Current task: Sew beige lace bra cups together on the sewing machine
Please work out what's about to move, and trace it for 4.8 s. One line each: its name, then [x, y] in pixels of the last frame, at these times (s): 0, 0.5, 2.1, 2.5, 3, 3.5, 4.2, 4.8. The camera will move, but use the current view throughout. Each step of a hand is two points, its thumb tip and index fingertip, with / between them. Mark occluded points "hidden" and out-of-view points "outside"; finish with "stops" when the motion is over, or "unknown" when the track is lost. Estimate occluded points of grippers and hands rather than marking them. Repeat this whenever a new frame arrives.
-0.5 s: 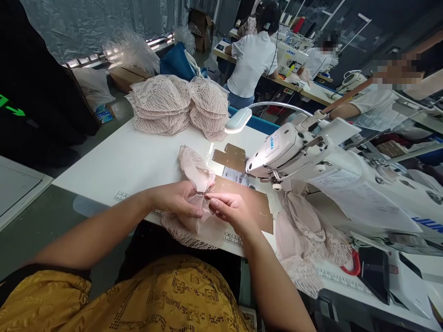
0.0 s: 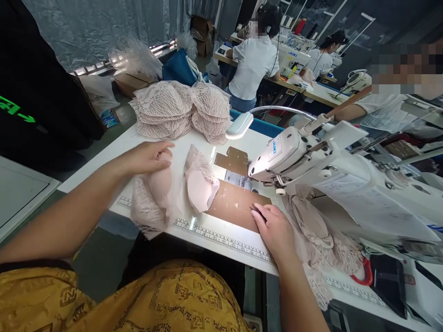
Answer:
beige lace bra cup: [154, 194] [164, 177] [158, 166] stops
beige lace bra cup: [201, 181] [203, 178] outside [234, 283] [237, 244] [242, 268] [246, 240] [243, 235]
metal thread snips: [260, 213] [275, 221] stops
left hand: [174, 169]/[177, 154] [214, 210]/[213, 211] [177, 197]/[185, 175] [228, 295]/[227, 288] [219, 229]/[213, 239] [234, 254]/[236, 221] [238, 242]/[236, 228] [218, 228]/[219, 226]
right hand: [255, 210]/[252, 204] [215, 225]/[218, 194] [315, 276]/[296, 254] [239, 274]/[245, 275] [275, 249]/[283, 257] [250, 258]/[239, 250] [266, 225]/[268, 215] [278, 236]/[263, 230]

